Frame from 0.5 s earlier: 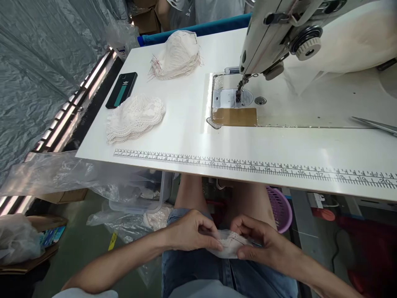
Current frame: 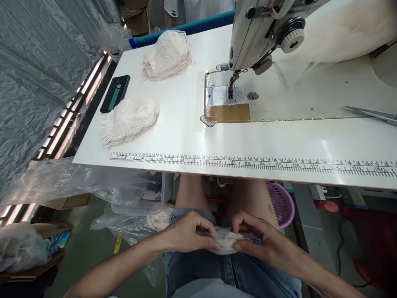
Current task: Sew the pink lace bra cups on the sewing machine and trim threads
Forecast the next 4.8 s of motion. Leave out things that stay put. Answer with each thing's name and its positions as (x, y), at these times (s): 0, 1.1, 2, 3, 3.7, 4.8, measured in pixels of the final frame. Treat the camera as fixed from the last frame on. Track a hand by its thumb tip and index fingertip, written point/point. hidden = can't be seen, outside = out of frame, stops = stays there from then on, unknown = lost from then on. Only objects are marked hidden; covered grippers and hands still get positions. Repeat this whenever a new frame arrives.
pale pink lace bra cup: (228, 241) (231, 243) (226, 242) (228, 246) (228, 246) (234, 253)
left hand: (222, 250)/(220, 247) (224, 250)/(220, 252) (228, 242)/(221, 245) (231, 254)/(228, 248) (231, 251)/(228, 247) (230, 264)/(229, 257)
right hand: (232, 240)/(237, 236) (225, 245)/(240, 250) (229, 243)/(235, 246) (230, 239)/(240, 254) (230, 233)/(242, 252) (240, 246)/(249, 262)

